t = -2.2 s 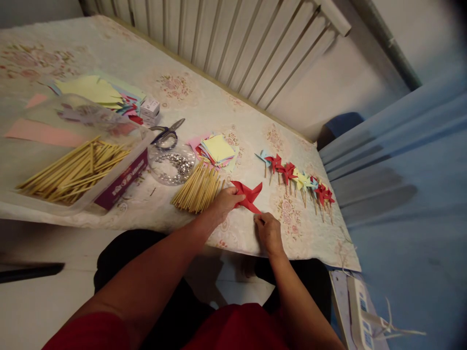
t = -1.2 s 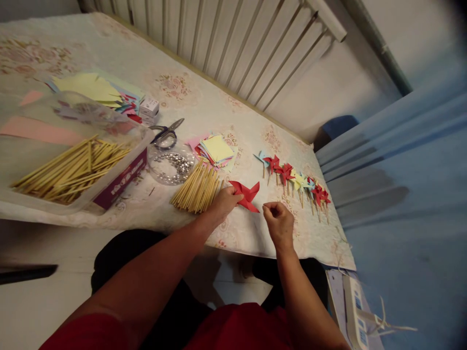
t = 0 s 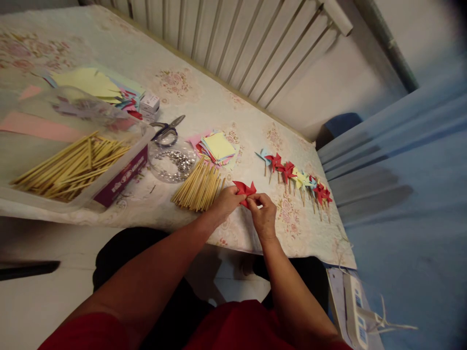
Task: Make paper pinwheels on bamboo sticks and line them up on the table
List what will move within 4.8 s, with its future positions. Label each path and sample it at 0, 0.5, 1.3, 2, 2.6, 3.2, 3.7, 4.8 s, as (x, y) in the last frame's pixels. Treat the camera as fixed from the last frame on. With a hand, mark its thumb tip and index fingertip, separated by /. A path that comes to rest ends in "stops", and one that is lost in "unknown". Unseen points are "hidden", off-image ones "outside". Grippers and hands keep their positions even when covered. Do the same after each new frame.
red paper pinwheel: (246, 193) (246, 194) (246, 196) (248, 195) (249, 197) (250, 198) (251, 199) (268, 206)
left hand: (247, 196)/(246, 197) (245, 196)/(242, 199) (242, 197)/(240, 199) (243, 197)/(240, 200) (244, 198)/(245, 197) (245, 199)/(247, 198) (246, 201)/(248, 200) (249, 207)/(247, 209)
right hand: (250, 198)/(248, 201) (250, 199)/(248, 201) (249, 198)/(247, 202) (247, 198)/(251, 194) (247, 199)/(248, 196) (248, 199)/(249, 197) (248, 200)/(250, 199) (265, 206)/(268, 205)

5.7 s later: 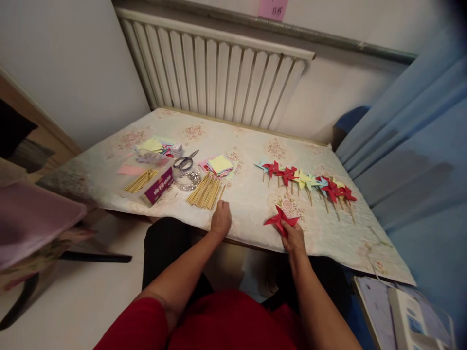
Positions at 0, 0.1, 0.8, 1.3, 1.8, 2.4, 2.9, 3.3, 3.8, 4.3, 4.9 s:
red paper pinwheel: (281, 221) (281, 221) (281, 220) (281, 220) (281, 219) (281, 220) (280, 219) (282, 219) (276, 233) (260, 230) (259, 229)
bamboo stick: (221, 195) (221, 195) (232, 202) (240, 211) (246, 217) (253, 229) (252, 230) (251, 232) (251, 232) (252, 238) (251, 240)
left hand: (227, 210)/(230, 208) (227, 210)/(229, 207) (226, 209)/(226, 207) (239, 213)/(241, 213) (250, 211)/(248, 214) (258, 221)/(260, 210) (257, 222)/(259, 210) (256, 225)/(259, 213) (258, 226)/(259, 216) (257, 238)/(261, 227) (261, 234)/(257, 235)
right hand: (281, 220)/(284, 217) (281, 220)/(284, 217) (281, 221)/(284, 217) (281, 220)/(284, 217) (281, 219)/(283, 216) (281, 220)/(283, 216) (280, 219)/(283, 217) (281, 220)/(285, 217) (277, 230)/(280, 231) (269, 228)/(266, 230) (269, 228)/(265, 229)

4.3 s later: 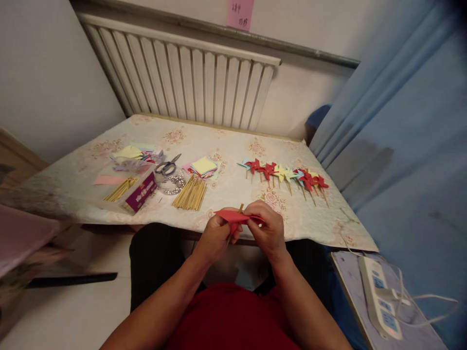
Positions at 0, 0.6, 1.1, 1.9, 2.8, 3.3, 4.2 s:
left hand: (238, 227)/(241, 217) (241, 222)/(238, 224) (239, 227)/(239, 226) (240, 225)/(241, 223) (238, 224)/(241, 227) (239, 226)/(248, 226) (236, 233)/(238, 234)
right hand: (247, 216)/(244, 217) (247, 216)/(243, 217) (248, 216)/(244, 217) (248, 216)/(247, 218) (244, 217)/(248, 214) (248, 228)/(252, 228) (250, 226)/(245, 224)

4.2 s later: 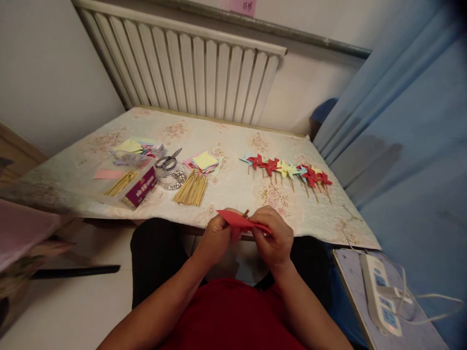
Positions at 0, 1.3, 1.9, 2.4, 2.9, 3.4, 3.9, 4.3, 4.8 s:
left hand: (238, 230)/(239, 232) (242, 227)/(242, 227) (243, 228)/(243, 227) (244, 226)/(243, 227) (244, 226)/(242, 226) (244, 228)/(244, 221) stops

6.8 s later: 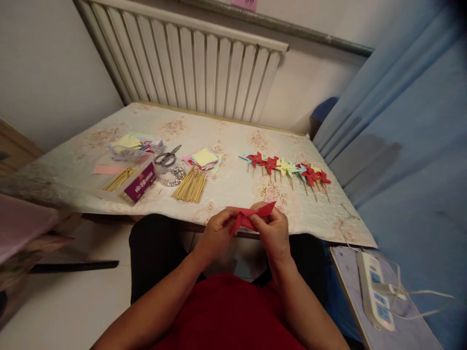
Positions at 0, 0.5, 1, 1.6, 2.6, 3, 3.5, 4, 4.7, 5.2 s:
red paper pinwheel: (249, 216) (247, 210) (252, 207) (251, 210) (249, 213) (248, 213) (241, 207) (232, 194) (254, 189) (276, 185)
bamboo stick: hidden (236, 231) (237, 227) (237, 230) (236, 232) (236, 232) (231, 229) (231, 220) (250, 212) (274, 203)
left hand: (240, 220)/(241, 225) (244, 223)/(246, 216) (240, 231)/(239, 231) (239, 233)/(238, 227) (239, 228)/(235, 231) (237, 229)/(234, 232) (235, 226)/(230, 225) (235, 215)/(230, 213) (247, 208)/(242, 211) (230, 197)/(230, 199)
right hand: (249, 214)/(251, 214) (247, 211)/(249, 207) (253, 209)/(254, 204) (251, 211)/(253, 207) (248, 214)/(249, 208) (248, 214)/(250, 208) (256, 204)/(253, 205) (233, 228)/(233, 229) (248, 219)/(249, 221) (272, 210)/(273, 212)

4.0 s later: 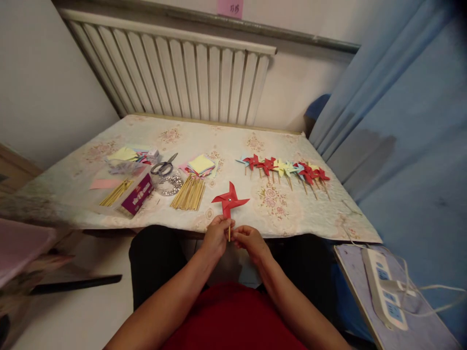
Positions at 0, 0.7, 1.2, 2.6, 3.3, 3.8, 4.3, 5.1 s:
red paper pinwheel: (230, 200) (252, 193) (274, 186) (292, 173) (294, 172) (310, 172) stops
bamboo stick: (230, 227) (249, 217) (274, 206) (294, 190) (294, 189) (306, 189) stops
left hand: (234, 221)/(229, 220) (246, 213)/(241, 216) (229, 202)/(229, 204) stops
right hand: (232, 235)/(234, 236) (248, 224)/(249, 225) (273, 213)/(274, 214) (295, 193)/(292, 193) (296, 193)/(292, 193) (305, 195)/(303, 194) stops

